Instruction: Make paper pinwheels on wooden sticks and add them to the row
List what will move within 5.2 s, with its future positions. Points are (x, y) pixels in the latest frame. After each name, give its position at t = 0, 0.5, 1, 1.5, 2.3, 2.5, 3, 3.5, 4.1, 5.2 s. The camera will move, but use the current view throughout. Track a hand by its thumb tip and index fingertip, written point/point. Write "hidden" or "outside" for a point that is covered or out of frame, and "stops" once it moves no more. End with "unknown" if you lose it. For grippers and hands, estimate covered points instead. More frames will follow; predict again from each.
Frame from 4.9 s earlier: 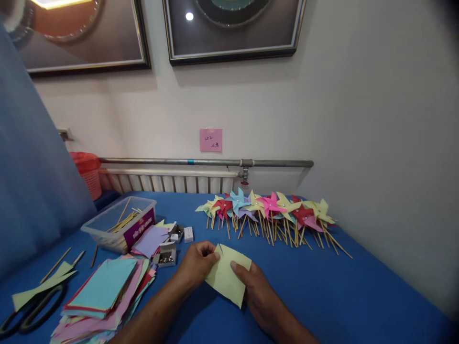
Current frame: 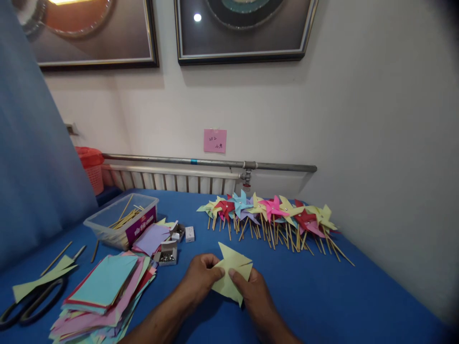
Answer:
pale yellow slit paper square: (229, 272) (232, 290) (228, 285) (230, 272) (227, 276) (228, 280) (229, 274) (233, 274) stops
left hand: (226, 269)/(219, 271) (219, 283)/(219, 283) (226, 271)/(220, 272) (233, 268)/(232, 264) (229, 267)/(227, 266) (230, 269)/(228, 269) (227, 260)/(221, 262) (218, 261)/(223, 267) (221, 266)/(226, 274) (223, 267)/(228, 270)
right hand: (228, 266)/(226, 262) (230, 270)/(230, 275) (229, 276)/(224, 273) (230, 264)/(228, 260) (230, 265)/(226, 265) (230, 269)/(231, 271) (227, 267)/(228, 267) (230, 266)/(228, 263) (229, 266)/(227, 264) (230, 263)/(228, 262)

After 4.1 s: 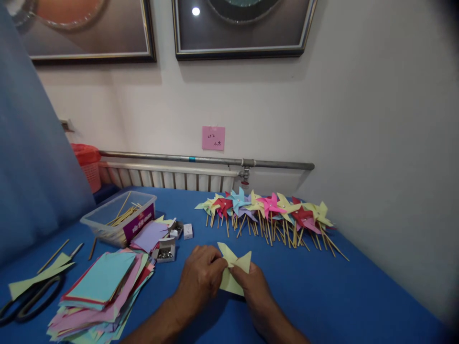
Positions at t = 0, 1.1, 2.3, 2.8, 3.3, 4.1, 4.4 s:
pale yellow slit paper square: (232, 269) (231, 268) (222, 271) (223, 285) (226, 271) (224, 274) (221, 280)
left hand: (219, 262)/(224, 270) (221, 263)/(225, 265) (219, 268)/(221, 259) (218, 281)/(229, 265) (224, 263)/(218, 246) (224, 271)/(221, 257) (220, 280)/(224, 263)
right hand: (227, 262)/(225, 260) (228, 259)/(226, 258) (230, 256)/(224, 262) (226, 279)/(223, 266) (228, 262)/(232, 252) (226, 262)/(230, 254) (228, 262)/(231, 251)

